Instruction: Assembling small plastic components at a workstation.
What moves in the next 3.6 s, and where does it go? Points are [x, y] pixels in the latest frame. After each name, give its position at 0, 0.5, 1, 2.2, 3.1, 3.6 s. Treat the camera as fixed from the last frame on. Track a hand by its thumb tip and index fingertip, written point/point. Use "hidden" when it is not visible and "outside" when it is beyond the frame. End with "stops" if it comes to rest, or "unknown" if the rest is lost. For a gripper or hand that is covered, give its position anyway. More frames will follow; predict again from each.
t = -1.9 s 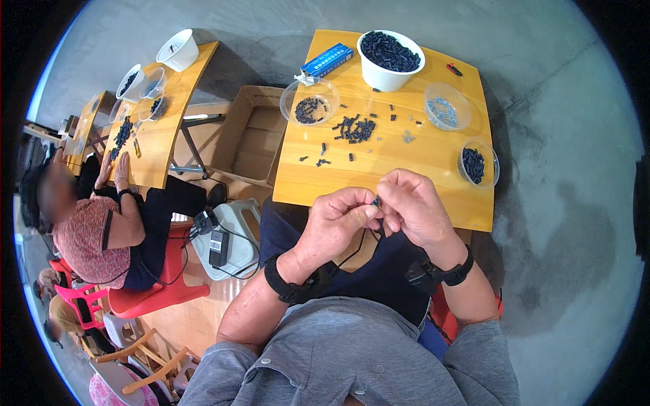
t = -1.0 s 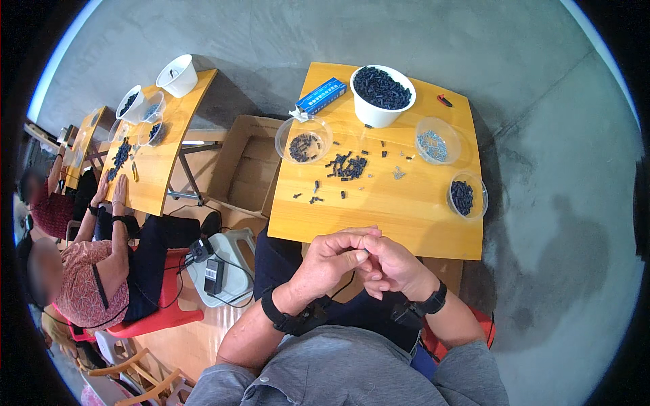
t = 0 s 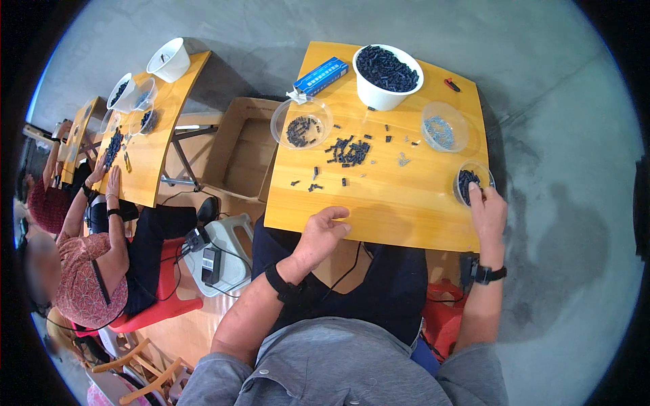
small black plastic sleeve: hidden hidden hidden [351, 200] [347, 228] [345, 224]
left hand: [348, 229]/[348, 215] [336, 214]/[336, 208] [334, 211]/[336, 208] [346, 208]/[347, 196] [345, 231]/[348, 230] [344, 229]/[346, 229]
right hand: [473, 186]/[479, 198] [389, 179]/[388, 175] [362, 176]/[362, 168] [361, 197]/[354, 198] [373, 189]/[371, 183] [366, 177]/[367, 176]

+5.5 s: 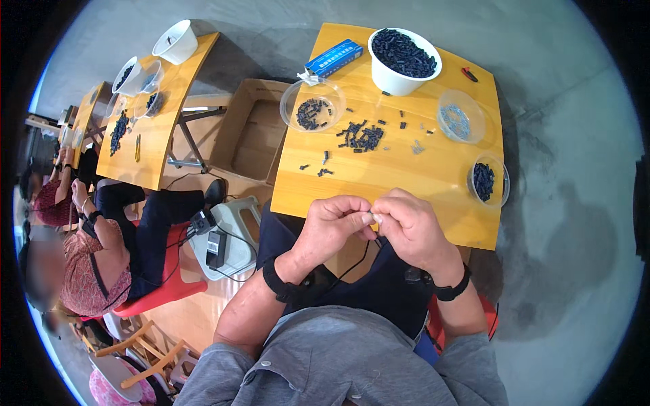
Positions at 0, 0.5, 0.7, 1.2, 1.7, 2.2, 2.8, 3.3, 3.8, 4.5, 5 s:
small black plastic sleeve: hidden [368, 225] [362, 221] [363, 214] [359, 208] [359, 205] [358, 202] [368, 211] stops
small black plastic plug: hidden hidden hidden hidden [372, 154] [371, 150] [377, 179] [376, 206] stops
left hand: [369, 215]/[373, 213] [367, 229]/[369, 230] [361, 227]/[364, 227] [361, 217]/[363, 216] [357, 212]/[360, 206] unknown
right hand: [380, 216]/[379, 213] [378, 161]/[374, 157] [372, 153]/[366, 148] [371, 157]/[372, 154] [371, 155]/[378, 155] [367, 154]/[378, 154] [383, 178]/[381, 179] [383, 206]/[380, 202] [378, 207]/[377, 203] [383, 206]/[379, 202] [384, 210]/[379, 205]

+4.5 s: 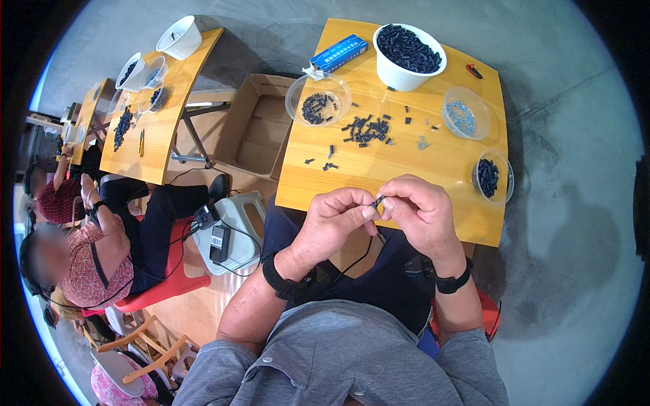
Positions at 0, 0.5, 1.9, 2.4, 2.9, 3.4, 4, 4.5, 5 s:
small black plastic sleeve: [363, 145] [363, 145] [363, 145] [363, 145] [363, 145] [363, 145] [363, 145] [362, 145] [369, 167]
left hand: [371, 209]/[377, 206] [373, 210]/[377, 210] [375, 214]/[382, 207] [375, 219]/[385, 210] [379, 219]/[391, 213] [389, 223]/[399, 211] [356, 199]/[356, 190] [355, 203]/[358, 192] [355, 189]/[356, 181]
right hand: [389, 200]/[385, 196] [390, 204]/[385, 198] [404, 186]/[392, 208] [389, 192]/[378, 234] [381, 196]/[377, 233] [409, 201]/[409, 227] [439, 161]/[441, 160] [368, 151]/[368, 144] [372, 173]/[370, 171]

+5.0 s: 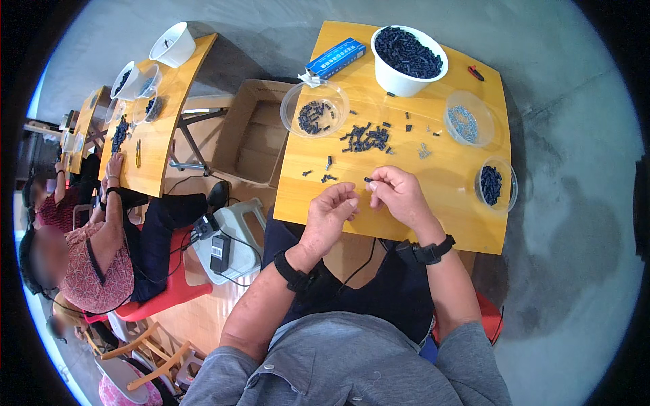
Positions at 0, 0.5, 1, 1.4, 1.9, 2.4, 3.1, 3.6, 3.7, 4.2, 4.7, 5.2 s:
small black plastic sleeve: [369, 180] [371, 204] [368, 204] [360, 208] [355, 201] hidden hidden hidden hidden hidden [376, 168] [379, 168]
tiny silver metal insert: [392, 152] [392, 152] [392, 152] [394, 153] [394, 157] [384, 181] [385, 175] [386, 173] [386, 172] [385, 173] [390, 175] [392, 177]
left hand: [355, 202]/[356, 192] [363, 211]/[368, 202] [361, 209]/[366, 201] [357, 214]/[361, 212] [356, 206]/[359, 205] [376, 186]/[381, 183] [380, 177]/[382, 181] [380, 174]/[380, 178] [379, 174]/[380, 179] [377, 174]/[377, 177] [381, 176]/[381, 178] [384, 178]/[383, 178]
right hand: [373, 184]/[371, 182] [376, 205]/[373, 206] [375, 202]/[368, 206] [399, 156]/[397, 149] [398, 155]/[397, 156] [393, 177]/[389, 184] [393, 174]/[387, 182] [390, 176]/[385, 180] [389, 176]/[385, 180] [390, 177]/[382, 182] [398, 174]/[391, 183] [400, 176]/[394, 183]

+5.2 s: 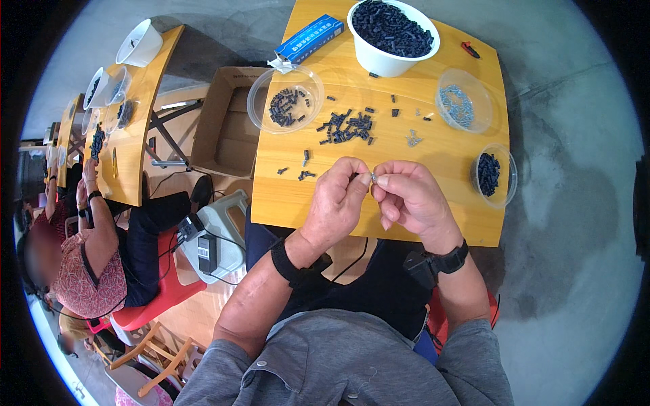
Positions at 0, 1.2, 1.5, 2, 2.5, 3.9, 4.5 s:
tiny silver metal insert: [373, 178] [381, 208] [382, 191] [372, 188] [373, 186] hidden hidden
left hand: [365, 176]/[365, 176] [371, 200]/[378, 217] [364, 192]/[370, 182] [372, 194]/[374, 181] [368, 191]/[373, 182] [350, 185]/[348, 180] [347, 184]/[342, 177]
right hand: [383, 175]/[377, 183] [386, 203]/[382, 205] [390, 186]/[384, 192] [383, 182]/[373, 191] [382, 185]/[370, 194] [406, 164]/[407, 163] [405, 130]/[405, 129]

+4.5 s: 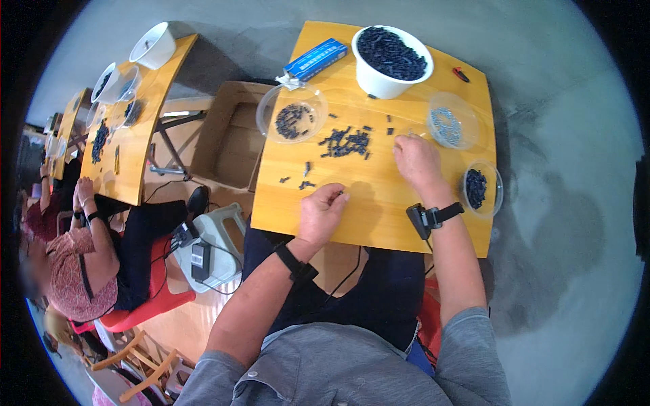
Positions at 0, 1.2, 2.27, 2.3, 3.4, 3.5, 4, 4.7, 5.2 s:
left hand: [345, 197]/[340, 190] [337, 210]/[336, 204] [339, 213]/[338, 208] stops
right hand: [400, 148]/[401, 147] [373, 153]/[374, 153] [423, 142]/[425, 143] [422, 143]/[425, 144] [423, 146]/[426, 148] [423, 147]/[424, 146] [413, 138]/[409, 136] [413, 168]/[415, 167] [407, 138]/[409, 137]

